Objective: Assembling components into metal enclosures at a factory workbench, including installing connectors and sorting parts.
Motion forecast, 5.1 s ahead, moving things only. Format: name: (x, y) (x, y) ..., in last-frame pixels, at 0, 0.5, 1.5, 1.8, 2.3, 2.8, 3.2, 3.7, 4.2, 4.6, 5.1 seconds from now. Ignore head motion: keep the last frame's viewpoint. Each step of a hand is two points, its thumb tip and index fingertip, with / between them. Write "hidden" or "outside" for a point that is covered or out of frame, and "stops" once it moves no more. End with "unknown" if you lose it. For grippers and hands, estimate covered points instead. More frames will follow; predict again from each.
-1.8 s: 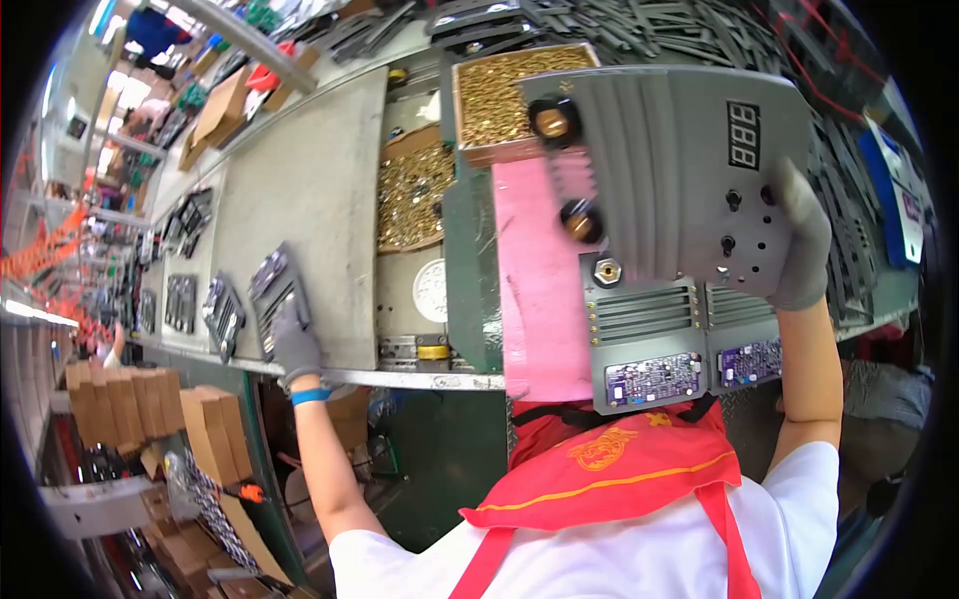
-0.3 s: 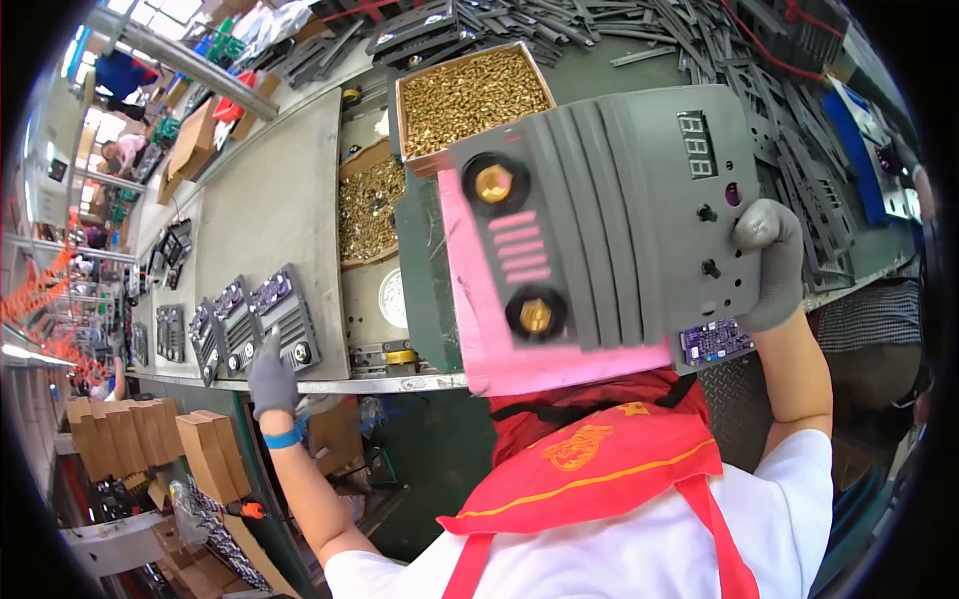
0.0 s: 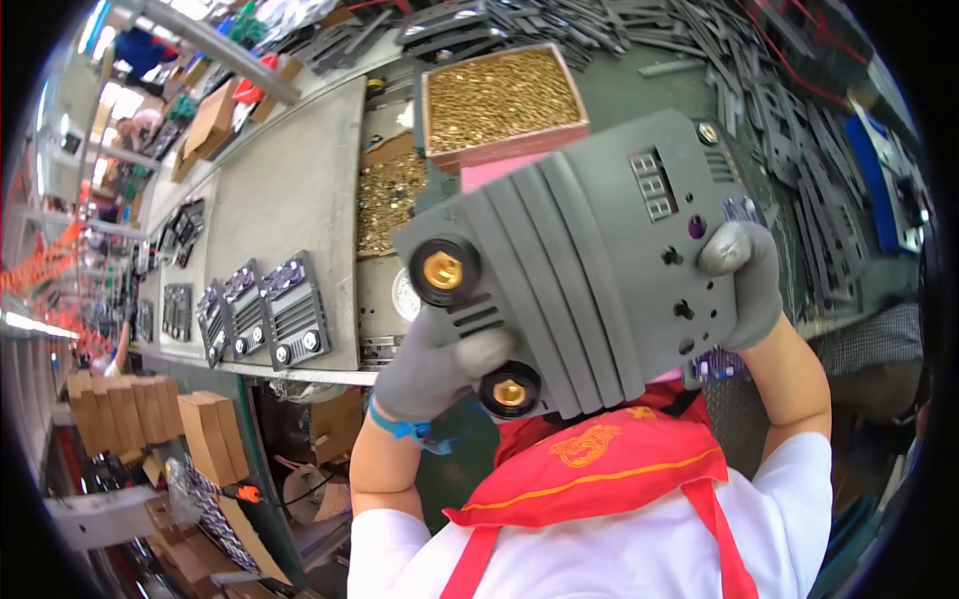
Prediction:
gray front panel with circuit board: (569, 270) (286, 194) stops
gray front panel with circuit board: (724, 172) (694, 178) (626, 234) (348, 271) (215, 341) (223, 337) stops
gray front panel with circuit board: (716, 364) (716, 364) (716, 364) (708, 309) (718, 296) (676, 270) (529, 305) (269, 327) (285, 317) (281, 325) (281, 325)
left hand: (501, 332)/(519, 289) (296, 198)/(294, 196) (541, 290)/(572, 238) (354, 308)/(357, 283) (232, 324)/(228, 325) (258, 276)/(241, 262) (433, 352)/(475, 295) (296, 362)/(286, 347) (292, 335)/(271, 316) (335, 407)/(307, 386) outside
right hand: (722, 239)/(665, 232) (724, 271)/(712, 204) (754, 176)/(687, 170) (706, 366)/(703, 277) (718, 361)/(720, 304) (823, 265)/(762, 226) (697, 211)/(603, 207) (620, 281)/(583, 272) (619, 335)/(604, 311) (625, 376)/(606, 347) (557, 397)/(532, 380)

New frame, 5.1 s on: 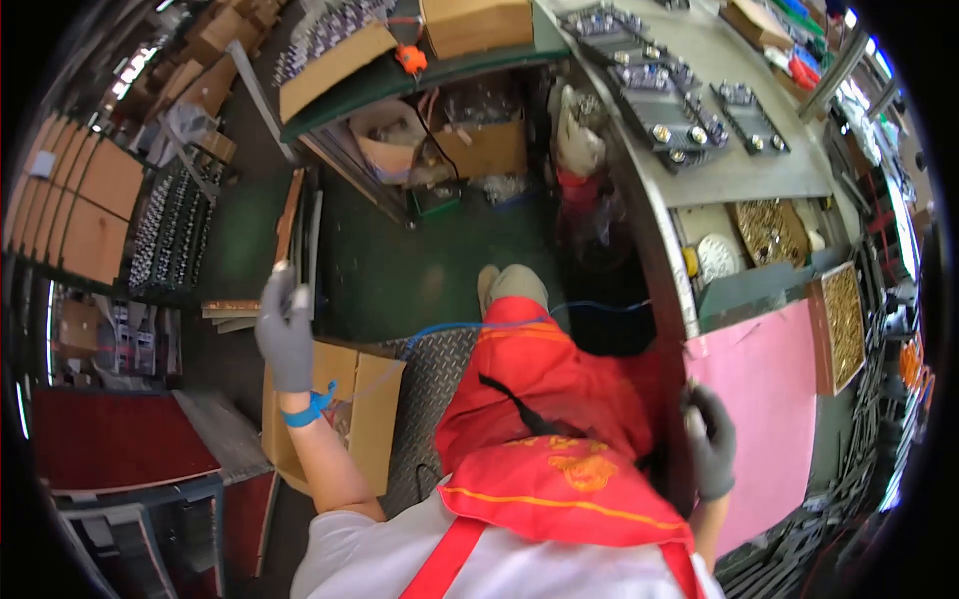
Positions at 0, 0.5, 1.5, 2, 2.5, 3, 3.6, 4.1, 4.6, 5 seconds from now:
cardboard box of connectors: (477, 15) (477, 15) (477, 15) (477, 15) (477, 15) (477, 15) (477, 15) (477, 15) (474, 22) (496, 7)
cardboard box of connectors: (479, 39) (479, 39) (479, 39) (479, 39) (479, 39) (479, 39) (479, 39) (479, 39) (490, 58) outside
left hand: (297, 289)/(286, 265) (512, 280)/(526, 270) (575, 338)/(583, 332) (204, 177)/(197, 149) (243, 100)/(238, 79) (645, 107)/(668, 144) (629, 575)/(589, 564) (473, 97)/(494, 104) (433, 23)/(442, 34) (420, 10)/(434, 26)
right hand: (688, 414)/(690, 386) (622, 319)/(620, 323) (437, 248)/(434, 220) (868, 225)/(853, 209) (902, 290)/(890, 256) (748, 286)/(724, 275) (641, 428)/(613, 387) (607, 57)/(590, 75) (518, 2)/(510, 24) (553, 3)/(574, 18)

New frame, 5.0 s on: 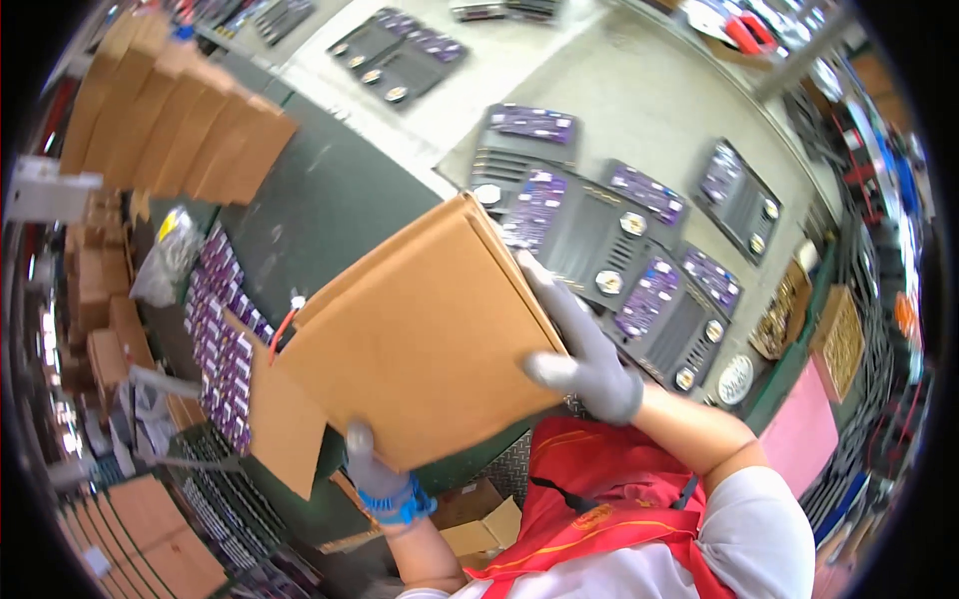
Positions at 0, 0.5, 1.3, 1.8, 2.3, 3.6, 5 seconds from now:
cardboard box of connectors: (420, 337) (798, 474) (791, 517) (784, 516) (781, 522) (764, 485) (685, 484)
cardboard box of connectors: (382, 252) (810, 420) (800, 484) (800, 484) (800, 484) (800, 484) (787, 479)
left hand: (353, 427)/(362, 385) (754, 473)/(746, 442) (748, 522)/(747, 499) (755, 512)/(753, 496) (756, 518)/(758, 495) (716, 513)/(716, 490) (639, 518)/(636, 486)
right hand: (535, 369)/(530, 277) (788, 531)/(795, 488) (789, 512)/(797, 503) (786, 517)/(786, 495) (773, 533)/(766, 512) (748, 579)/(764, 573) (744, 524)/(750, 524)

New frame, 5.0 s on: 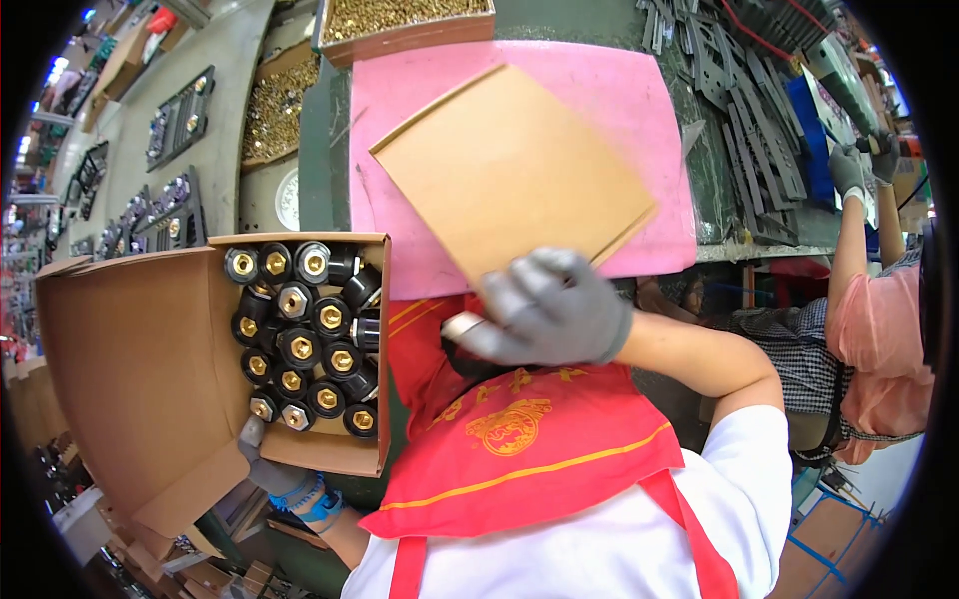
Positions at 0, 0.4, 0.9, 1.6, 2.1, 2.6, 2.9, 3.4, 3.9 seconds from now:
cardboard box of connectors: (300, 352) (301, 367) (295, 333) (314, 315) (309, 332) (477, 231) (672, 178) (640, 30) (682, 35)
cardboard box of connectors: (512, 180) (484, 212) (494, 242) (597, 203) (669, 199) (463, 377) stops
left hand: (249, 425)/(257, 392) (264, 440)/(267, 407) (256, 409)/(246, 367) (267, 396)/(251, 347) (263, 415)/(242, 364) (288, 289)/(298, 235) (490, 133)/(472, 123) (511, 114)/(482, 88) (604, 130)/(553, 68)
right hand: (497, 325)/(470, 324) (456, 141)/(488, 114) (574, 277)/(536, 292) (572, 262)/(552, 276) (650, 87)/(663, 42) (616, 100)/(551, 82) (825, 161)/(776, 125) (754, 37)/(773, 9) (748, 93)/(796, 5)

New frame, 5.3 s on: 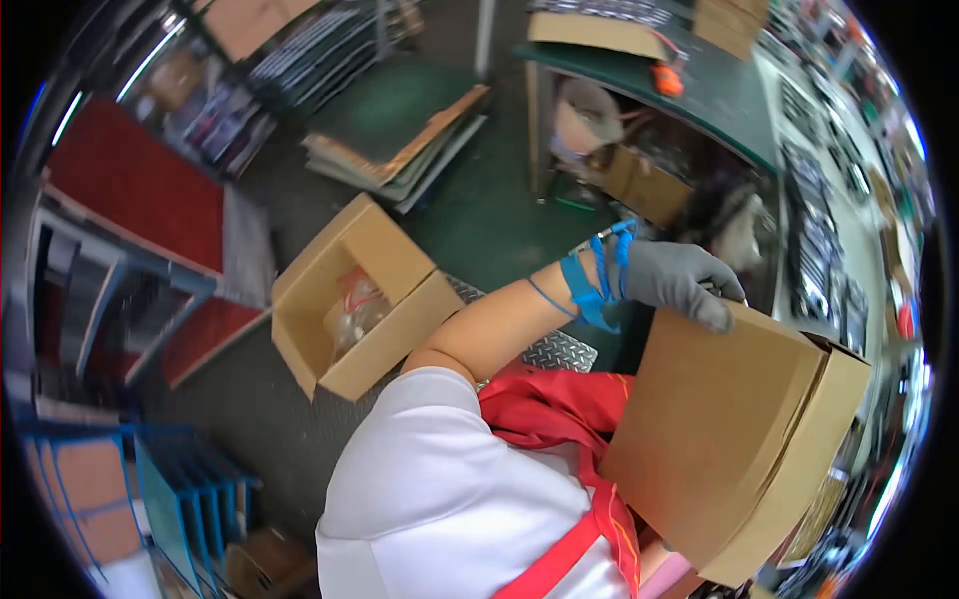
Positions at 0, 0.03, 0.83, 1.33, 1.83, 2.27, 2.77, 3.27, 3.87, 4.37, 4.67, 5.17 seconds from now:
cardboard box of connectors: (734, 434) (730, 422) (633, 362) (666, 365) (613, 384) (617, 386) (326, 289) hidden hidden hidden hidden hidden
cardboard box of connectors: (727, 592) (727, 592) (727, 592) (727, 592) (727, 592) (727, 592) (727, 592) (727, 592) outside outside stops
left hand: (722, 339)/(734, 310) (707, 328)/(719, 290) (604, 304)/(602, 307) (664, 257)/(657, 294) (576, 303)/(583, 317) (584, 335)/(588, 334) (304, 316)/(309, 313) (539, 226)/(547, 221) (736, 548)/(742, 547) outside outside outside
right hand: (766, 462)/(792, 450) (763, 447)/(790, 431) (688, 391)/(711, 381) (687, 424)/(692, 421) (674, 430)/(687, 406) (679, 425)/(710, 414) (638, 409)/(664, 377) (601, 449)/(619, 434) outside outside outside unknown

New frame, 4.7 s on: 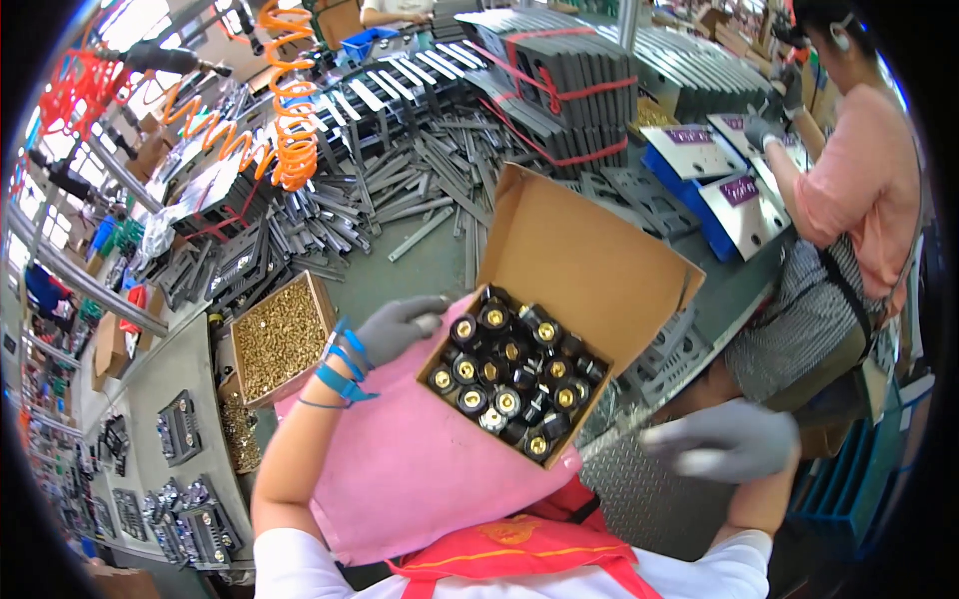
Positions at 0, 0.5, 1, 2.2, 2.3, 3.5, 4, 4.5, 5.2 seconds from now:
black connector with brass center: (404, 310) (404, 310) (404, 310) (404, 310) (404, 310) (345, 322) hidden hidden hidden
pile of gray strips: (450, 180) (469, 185) (468, 215) (452, 260) (435, 264) (398, 240) stops
bundle of gray panels tied with red strap: (562, 67) (562, 67) (562, 67) (562, 67) (562, 67) hidden (548, 57) (568, 60) (450, 169)
left hand: (435, 316)/(445, 297) (480, 142)/(475, 134) (488, 192)/(487, 167) (486, 187)/(486, 167) (471, 196)/(472, 175) (355, 342)/(353, 313) (448, 377)/(447, 325) (435, 367)/(434, 353) (419, 356)/(417, 342)
right hand: (676, 458)/(651, 427) (613, 112)/(603, 87) (536, 189)/(545, 172) (500, 192)/(512, 167) (481, 203)/(484, 175) (726, 407)/(723, 383) (586, 64)/(590, 55) (532, 36)/(560, 48) (377, 140)/(407, 144)

